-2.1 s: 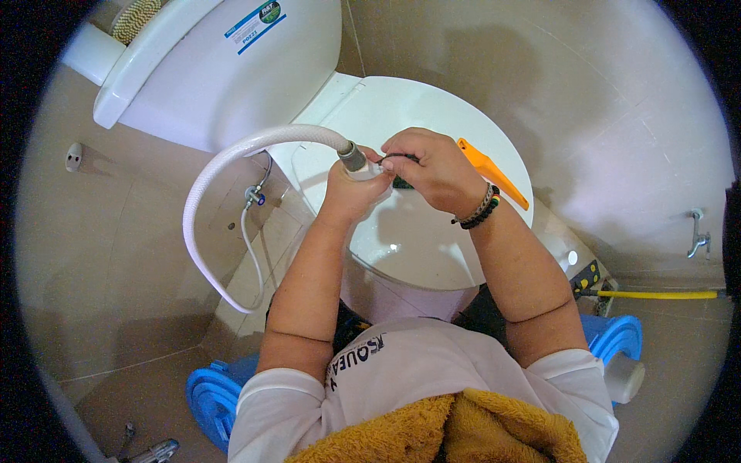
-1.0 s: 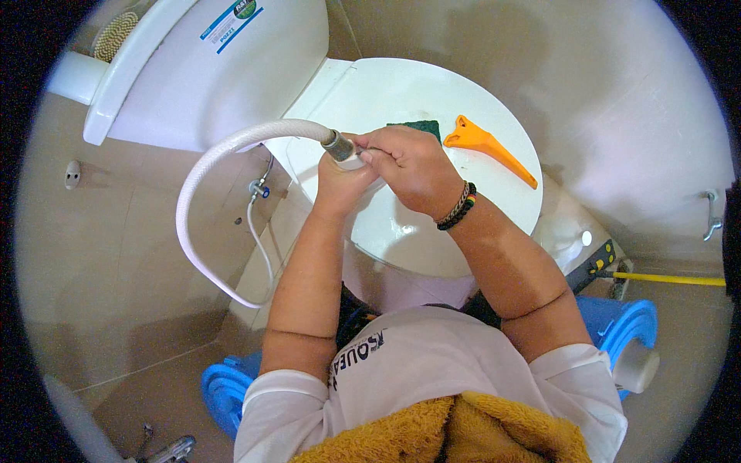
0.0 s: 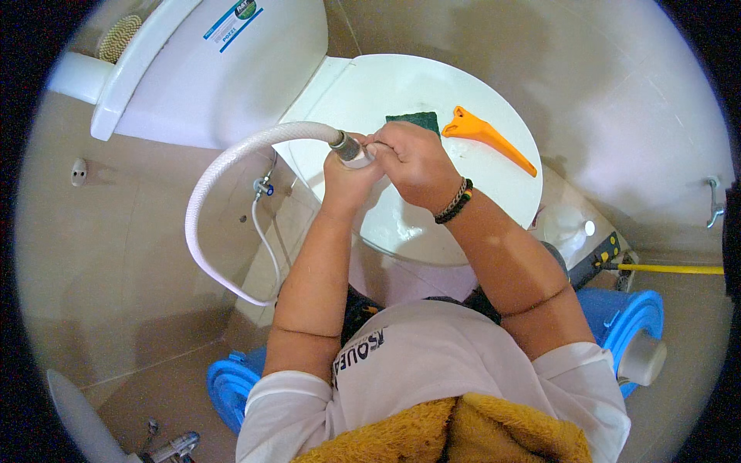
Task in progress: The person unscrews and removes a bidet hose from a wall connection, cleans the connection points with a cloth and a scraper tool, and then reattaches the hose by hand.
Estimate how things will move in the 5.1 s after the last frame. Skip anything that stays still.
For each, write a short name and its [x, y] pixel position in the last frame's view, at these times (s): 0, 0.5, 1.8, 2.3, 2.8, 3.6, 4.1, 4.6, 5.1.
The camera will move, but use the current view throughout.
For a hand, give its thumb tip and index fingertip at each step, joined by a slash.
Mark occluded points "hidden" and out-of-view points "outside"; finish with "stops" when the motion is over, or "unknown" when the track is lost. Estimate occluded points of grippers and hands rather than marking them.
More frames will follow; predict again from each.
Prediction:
left hand: [389, 155]/[370, 142] [385, 155]/[365, 144] [381, 153]/[364, 143] [378, 149]/[365, 140] [390, 155]/[372, 145] [387, 169]/[371, 151] stops
right hand: [378, 149]/[373, 142] [373, 154]/[366, 142] [373, 161]/[369, 149] [375, 155]/[374, 148] [374, 149]/[382, 148] [375, 153]/[379, 152] [377, 160]/[380, 157] [377, 160]/[375, 156] [379, 152]/[383, 152]

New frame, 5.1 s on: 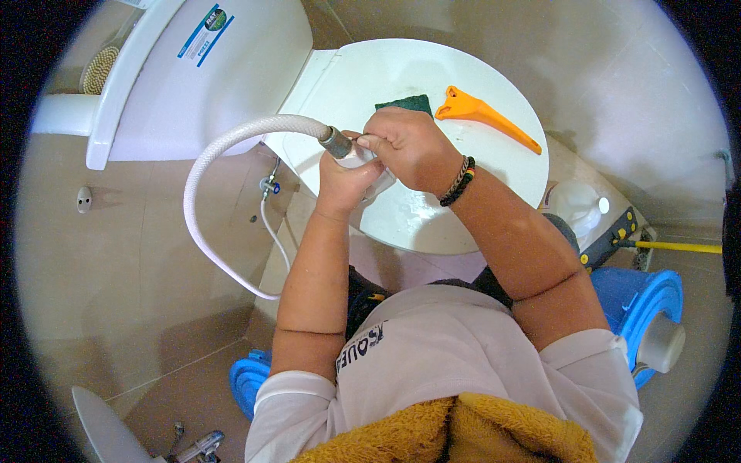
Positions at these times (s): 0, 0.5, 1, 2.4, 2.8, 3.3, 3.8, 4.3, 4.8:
white bidet sprayer with hose: [352, 157] [346, 159] [348, 160] [275, 202] [279, 203] [289, 199] [291, 192] [276, 190] [276, 199]
small metal scraper blade: [358, 139] hidden hidden [418, 135] stops
small white jug cap: [603, 205] [603, 205] [603, 205] [594, 201] [600, 198] hidden hidden hidden [647, 300]
left hand: [383, 162]/[365, 143] [380, 156]/[361, 144] [358, 145]/[346, 138] [263, 188]/[270, 187] [270, 188]/[278, 186] [277, 180]/[285, 182] [278, 169]/[290, 170] [266, 172]/[278, 173] [264, 178]/[276, 178]
right hand: [368, 147]/[372, 146] [360, 163]/[369, 161] [403, 132]/[413, 130] [593, 209]/[596, 199] [597, 195]/[606, 195] [614, 206]/[613, 198] [595, 257]/[602, 250] [644, 292]/[646, 282] [603, 241]/[614, 233]

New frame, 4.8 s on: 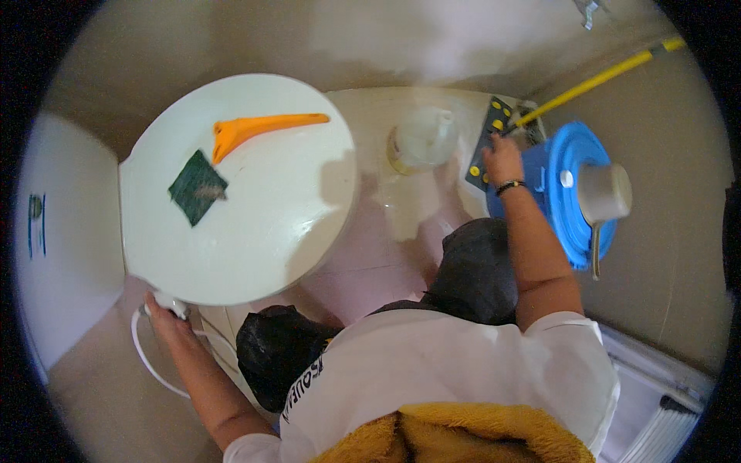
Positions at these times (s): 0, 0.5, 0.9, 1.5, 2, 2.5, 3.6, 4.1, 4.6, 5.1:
white bidet sprayer with hose: [168, 302] [252, 298] [282, 274] [302, 270] [300, 271] [304, 266] [312, 264] [309, 266] [310, 264] [278, 258]
translucent plastic jug: [421, 140] [415, 149] [378, 238] [312, 274] [302, 274] [307, 270] [315, 264] [315, 262] [325, 251] [353, 244]
left hand: [148, 292]/[159, 284] [242, 285]/[240, 281] [291, 269]/[278, 271] [313, 274]/[296, 272] [307, 265]/[303, 267] [314, 266]/[310, 263] [322, 271]/[318, 271] [318, 274]/[315, 274] [318, 272]/[316, 270] [288, 257]/[278, 255]
right hand: [485, 153]/[494, 138] [424, 137]/[431, 147] [379, 206]/[393, 191] [309, 278]/[313, 261] [298, 276]/[302, 261] [298, 268]/[302, 256] [302, 274]/[308, 263] [300, 272]/[308, 265] [307, 256]/[311, 246] [341, 237]/[334, 223]

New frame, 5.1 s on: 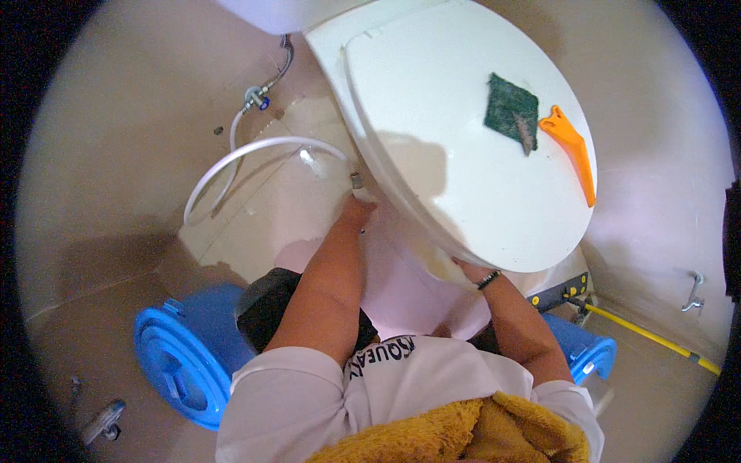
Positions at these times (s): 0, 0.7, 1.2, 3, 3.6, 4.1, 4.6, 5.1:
white bidet sprayer with hose: [361, 194] [298, 159] [260, 144] [272, 123] [285, 93] [413, 79] [482, 80] [526, 115]
translucent plastic jug: [448, 262] [582, 276] [566, 295] stops
left hand: [372, 204]/[364, 192] [306, 145]/[304, 150] [261, 124]/[260, 132] [286, 115]/[271, 111] [296, 85]/[277, 80] [413, 67]/[406, 56] [375, 97]/[380, 108] outside
right hand: [450, 248]/[451, 233] [551, 264]/[546, 264] [596, 336]/[602, 331] [577, 241]/[589, 227] [528, 147]/[534, 108] [440, 127]/[454, 83] [514, 112]/[523, 83] [498, 142]/[525, 127]

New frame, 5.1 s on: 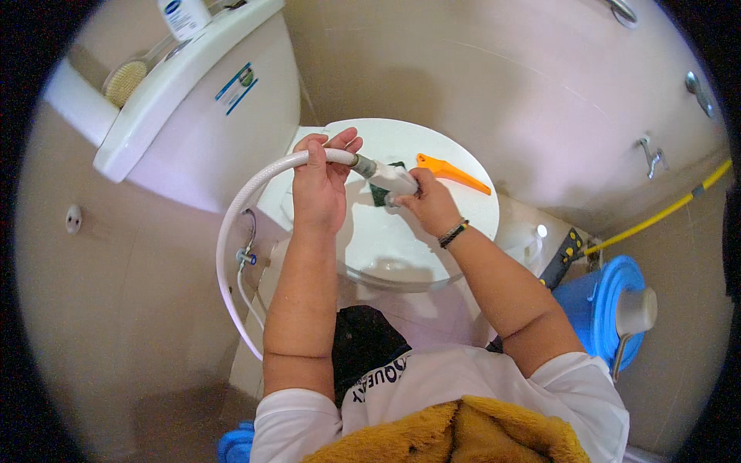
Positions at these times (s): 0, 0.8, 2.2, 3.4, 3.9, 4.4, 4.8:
white bidet sprayer with hose: [393, 178] [355, 181] [347, 195] [332, 160] [218, 165] [162, 162] [130, 122]
green scouring pad: [386, 190] [386, 190] [342, 179] [331, 158] [201, 158] [159, 161] [118, 153]
left hand: [307, 144]/[322, 139] [333, 134]/[324, 124] [325, 177]/[310, 155] [327, 221]/[318, 202] [194, 203]/[205, 222] [126, 195]/[143, 216] [105, 222]/[128, 227]
right hand: [398, 199]/[408, 178] [354, 204]/[374, 189] [350, 181]/[351, 183] [352, 165]/[350, 149] [231, 137]/[240, 141] [157, 183]/[196, 168] [115, 183]/[146, 203]

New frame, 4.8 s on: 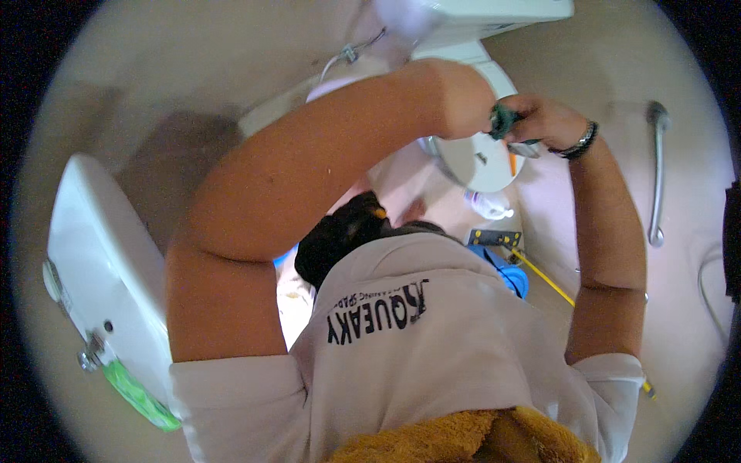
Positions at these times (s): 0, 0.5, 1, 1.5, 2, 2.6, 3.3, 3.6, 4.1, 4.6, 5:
white bidet sprayer with hose: [521, 146] [491, 153] [490, 141] [502, 138] [526, 169] [519, 193] [431, 209] [403, 202] [416, 179] [417, 183] [422, 186]
green scouring pad: [502, 120] [468, 129] [483, 134] [493, 132] [502, 130] [495, 172] [425, 204] [405, 201] [416, 176] [417, 181] [420, 183]
black sponge pad: hidden hidden hidden hidden hidden hidden [338, 229] [338, 229] [338, 229] [338, 229] [340, 257]
left hand: [480, 129]/[463, 113] [444, 139]/[436, 131] [471, 146]/[457, 139] [492, 149]/[477, 140] [487, 164]/[473, 149] [482, 184]/[472, 174] [412, 217]/[410, 213] [386, 218]/[382, 205] [338, 252]/[336, 253] [342, 241]/[341, 245] [339, 264]/[336, 268]
right hand: [503, 143]/[485, 128] [472, 142]/[457, 126] [485, 146]/[480, 130] [494, 151]/[490, 136] [514, 153]/[497, 149] [509, 189]/[484, 182] [425, 219]/[427, 213] [403, 208]/[402, 202] [410, 181]/[413, 177] [412, 185]/[415, 181] [416, 191]/[421, 185]

